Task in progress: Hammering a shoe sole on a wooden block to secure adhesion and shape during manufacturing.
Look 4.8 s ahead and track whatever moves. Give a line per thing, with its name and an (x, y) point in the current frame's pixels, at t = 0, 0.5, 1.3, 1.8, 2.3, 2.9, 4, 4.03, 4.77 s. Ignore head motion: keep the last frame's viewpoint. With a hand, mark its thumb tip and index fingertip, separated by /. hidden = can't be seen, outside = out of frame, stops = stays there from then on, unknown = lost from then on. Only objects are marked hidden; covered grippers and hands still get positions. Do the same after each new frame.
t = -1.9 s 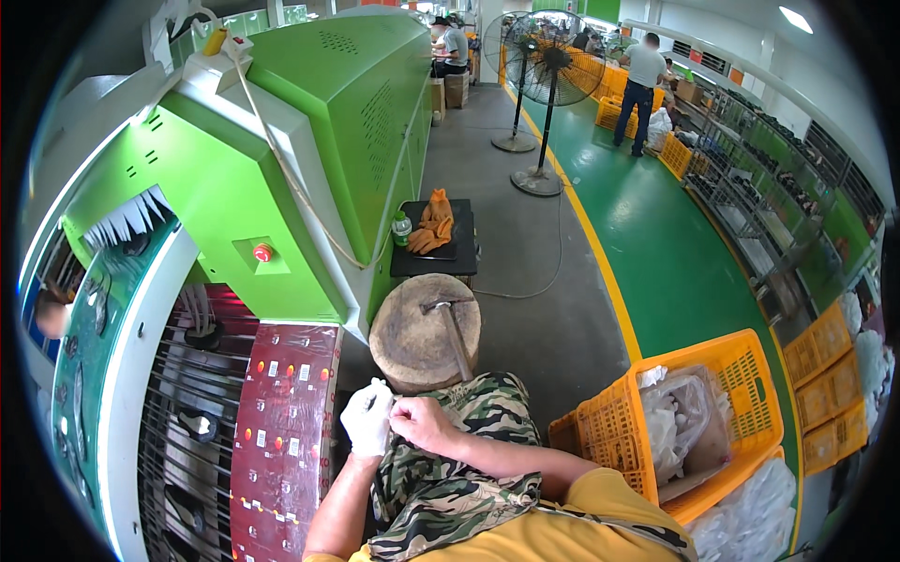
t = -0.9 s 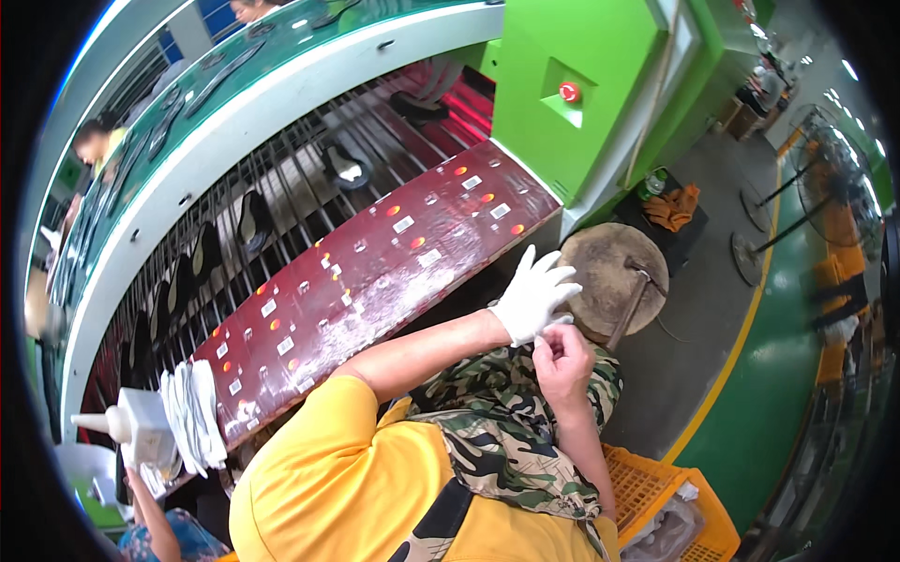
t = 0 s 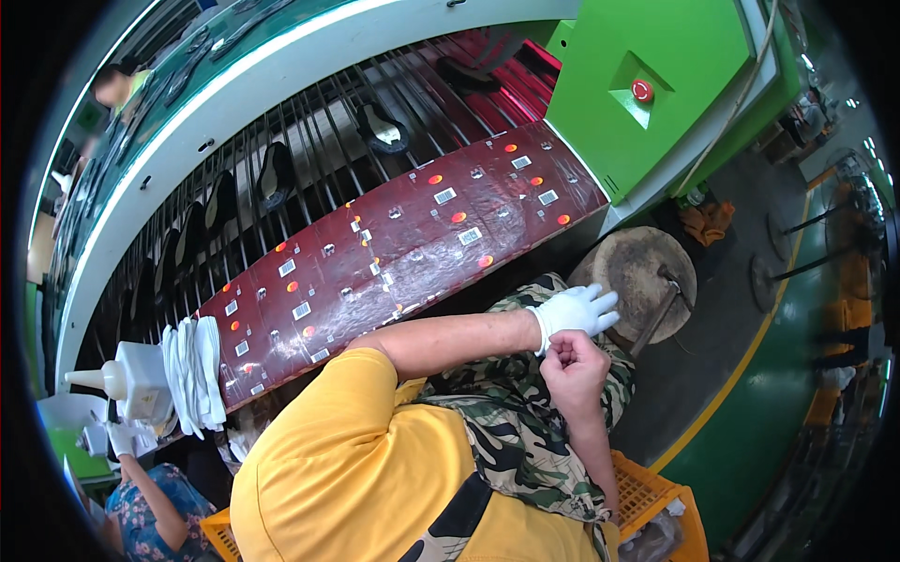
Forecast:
wooden-handled hammer: (658, 311) (658, 311) (658, 311) (658, 311) (665, 310) (647, 342) (764, 307) stops
black shoe with white underside: (467, 76) (467, 76) (467, 76) (447, 82) (570, 217) (657, 285) (701, 292) (702, 295) (697, 285)
left hand: (590, 332)/(612, 314) (584, 293)/(581, 288) (488, 86)/(485, 94) (444, 92)/(447, 91) (488, 248)/(502, 238) (604, 231)/(604, 222) (699, 287)/(696, 255) (700, 290)/(697, 257) (707, 287)/(702, 257)
right hand: (554, 346)/(556, 338) (571, 341)/(573, 336) (602, 402)/(605, 398) (597, 385)/(599, 381) (625, 337)/(650, 334) (613, 367)/(614, 365) (724, 355)/(751, 335) (719, 355)/(745, 335) (714, 357)/(745, 331)

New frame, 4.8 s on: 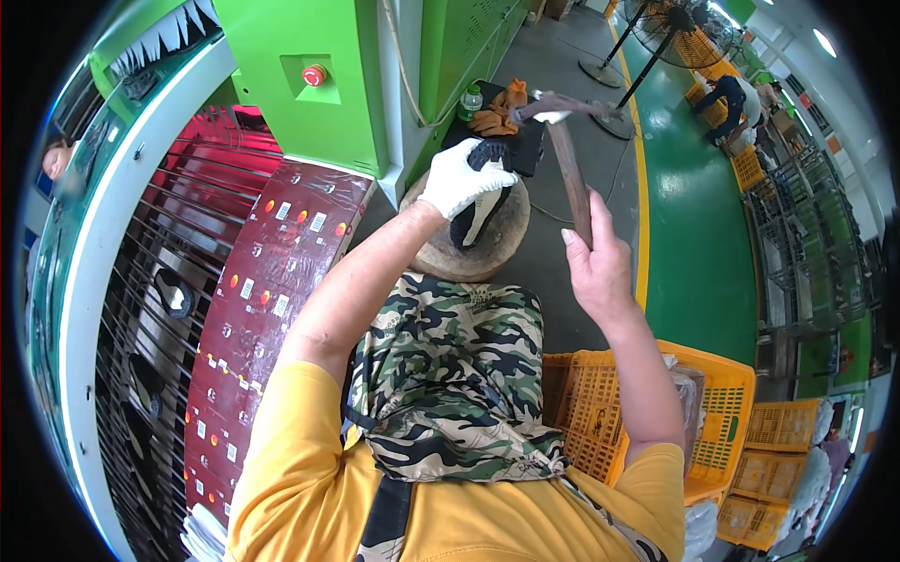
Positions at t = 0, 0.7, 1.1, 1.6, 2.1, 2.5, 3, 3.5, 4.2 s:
wooden-handled hammer: (567, 159) (526, 194) (510, 166) (519, 196) (523, 212) (507, 231) (545, 205) (612, 217) (562, 174)
black shoe with white underside: (481, 197) (472, 191) (466, 188) (478, 214) (443, 324) stops
left hand: (514, 180)/(493, 157) (493, 173)/(478, 150) (468, 172)/(463, 139) (485, 238)/(476, 195) (439, 322)/(446, 315) (429, 313)/(449, 316) (433, 322)/(451, 319) stops
right hand: (564, 239)/(578, 190) (518, 249)/(524, 236) (485, 209)/(492, 207) (493, 233)/(494, 230) (529, 272)/(533, 261) (523, 291)/(533, 251) (540, 279)/(559, 243) (556, 265)/(574, 244) (545, 253)/(545, 245)

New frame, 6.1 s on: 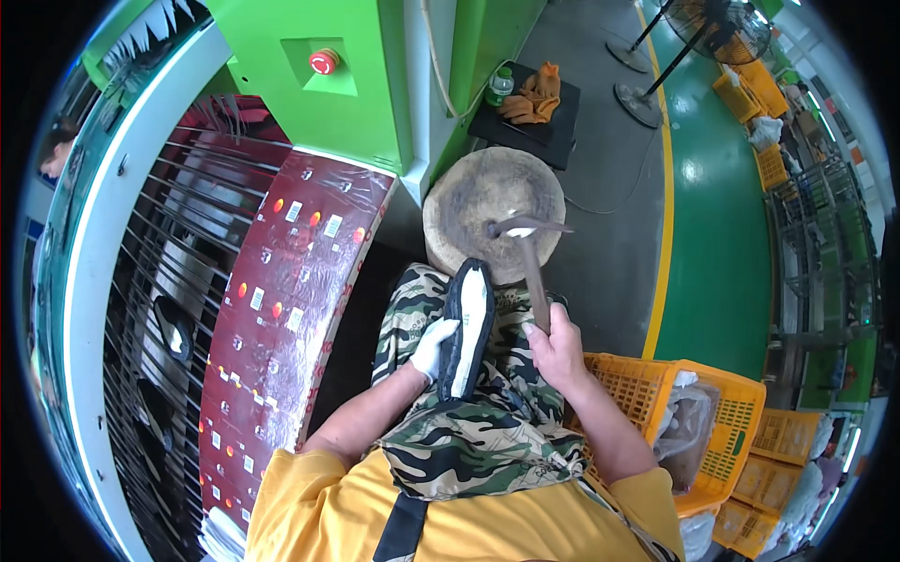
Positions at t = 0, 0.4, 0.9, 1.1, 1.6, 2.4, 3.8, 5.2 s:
wooden-handled hammer: (532, 267) (517, 286) (526, 251) (505, 259) (540, 280) (638, 196) (559, 221) (533, 235)
black shoe with white underside: (467, 329) (468, 323) (447, 222) (449, 248) (470, 288) (482, 277) (474, 262) (467, 247)
left hand: (453, 322)/(473, 317) (456, 318)/(472, 311) (459, 248)/(453, 213) (469, 284)/(466, 238) (433, 295)/(460, 287) (467, 316)/(480, 291) (454, 305)/(466, 288) (456, 286)/(466, 274)
right hand: (526, 327)/(536, 318) (521, 335)/(528, 327) (522, 302)/(538, 298) (508, 310)/(525, 305) (537, 328)/(550, 320) (591, 256)/(602, 246) (543, 289)/(560, 280) (533, 287)/(549, 285)

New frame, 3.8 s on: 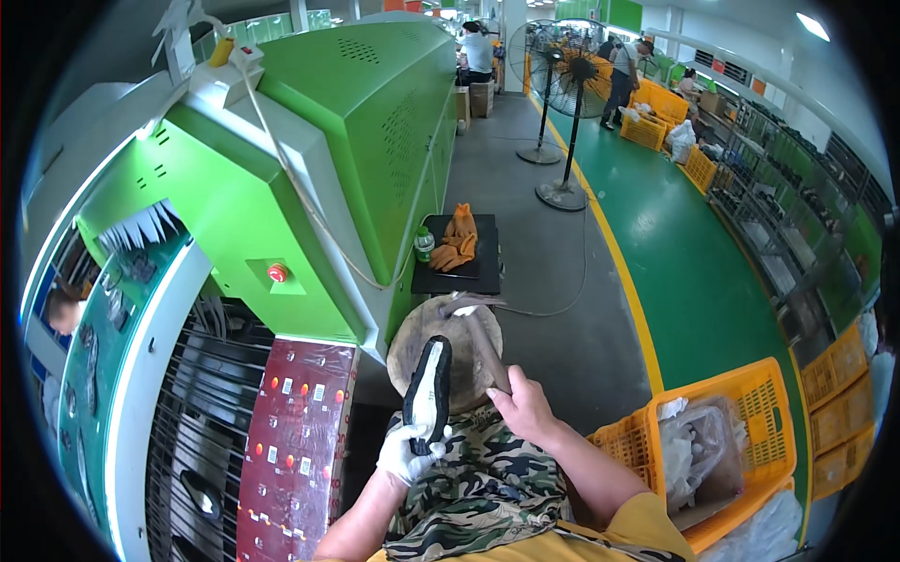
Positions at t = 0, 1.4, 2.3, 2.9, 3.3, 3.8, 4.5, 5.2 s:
wooden-handled hammer: (481, 340) (471, 359) (508, 361) (509, 363) (511, 365) (512, 365) (491, 352) (480, 345)
black shoe with white underside: (427, 393) (423, 384) (274, 428) (209, 414) (209, 413) (208, 425) stops
left hand: (424, 430)/(433, 416) (424, 417)/(432, 406) (291, 452)/(297, 440) (210, 416)/(220, 413) (213, 412)/(216, 415) (184, 456)/(197, 440) (201, 450)/(251, 392) (228, 436)/(275, 391)
right hand: (488, 396)/(501, 384) (486, 398)/(500, 392) (508, 398)/(512, 395) (508, 398)/(511, 397) (510, 402)/(513, 400) (512, 402)/(514, 397) (493, 389)/(498, 383) (493, 379)/(498, 358)

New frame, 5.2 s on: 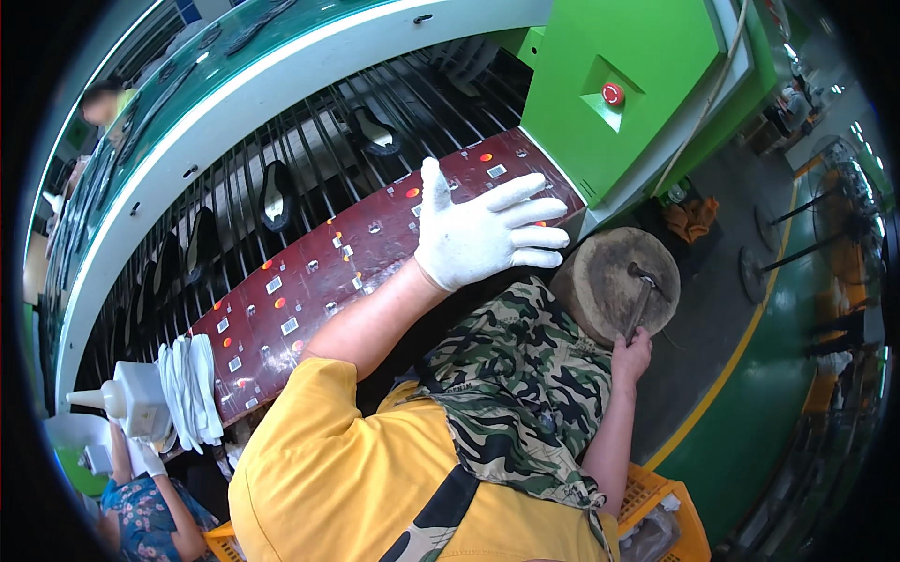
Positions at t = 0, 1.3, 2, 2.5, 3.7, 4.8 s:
wooden-handled hammer: (640, 305) (633, 327) (630, 313) (625, 316) (654, 312) (745, 278)
black shoe with white underside: hidden (443, 89) (466, 128) (565, 281) (654, 275) (659, 264)
left hand: (429, 161)/(544, 177) (470, 99)/(471, 96) (450, 178)/(461, 174) (519, 287)/(524, 293) (671, 298)/(686, 243) (670, 272)/(691, 251)
right hand: (619, 337)/(638, 328) (609, 378)/(615, 374) (618, 367)/(620, 366) (608, 343)/(609, 338) (616, 346)/(629, 338) (715, 332)/(738, 311)

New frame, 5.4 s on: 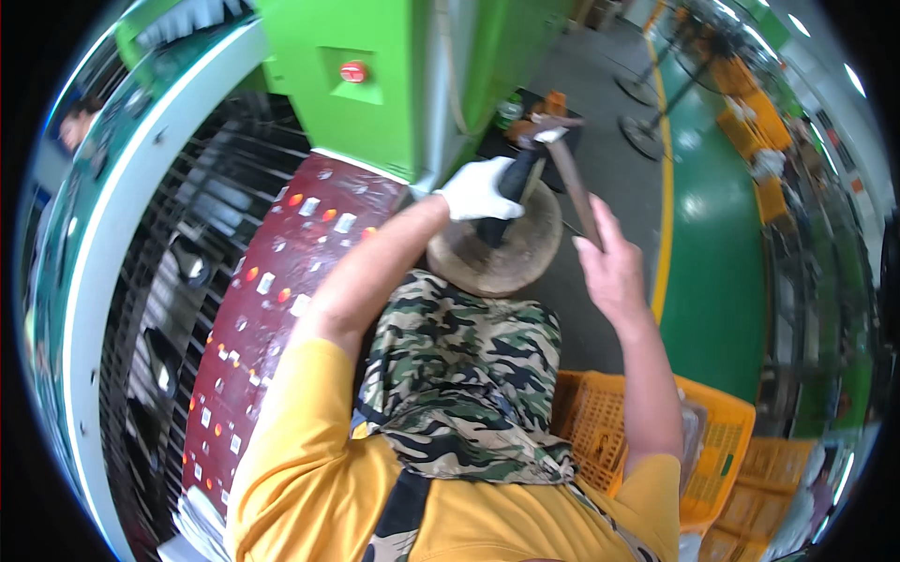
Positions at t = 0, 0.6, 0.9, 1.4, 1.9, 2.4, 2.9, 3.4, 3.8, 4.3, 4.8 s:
wooden-handled hammer: (568, 173) (566, 221) (522, 277) (579, 229) (620, 240) (520, 280) (531, 260) (524, 285) (550, 261) (594, 244) (545, 245)
black shoe with white underside: (510, 191) (464, 332) (464, 335) (460, 337) (459, 337) (463, 332) (454, 240) (457, 272) (477, 276) (482, 269) (484, 259)
left hand: (521, 214)/(518, 168) (463, 307)/(475, 309) (464, 312)/(479, 313) (464, 316)/(472, 312) (460, 314)/(469, 314) (462, 308)/(469, 309) (455, 247)/(445, 221) (388, 252)/(435, 259) (444, 306)/(446, 268) (465, 305)/(455, 262) (463, 273)/(482, 270)
right hand: (582, 242)/(593, 199) (568, 277)/(574, 252) (536, 314)/(541, 304) (568, 293)/(573, 285) (578, 286)/(584, 278) (528, 330)/(539, 317) (533, 316)/(547, 302) (529, 336)/(541, 324) (547, 315)/(561, 300) (566, 299)/(584, 287) (552, 302)/(565, 290)

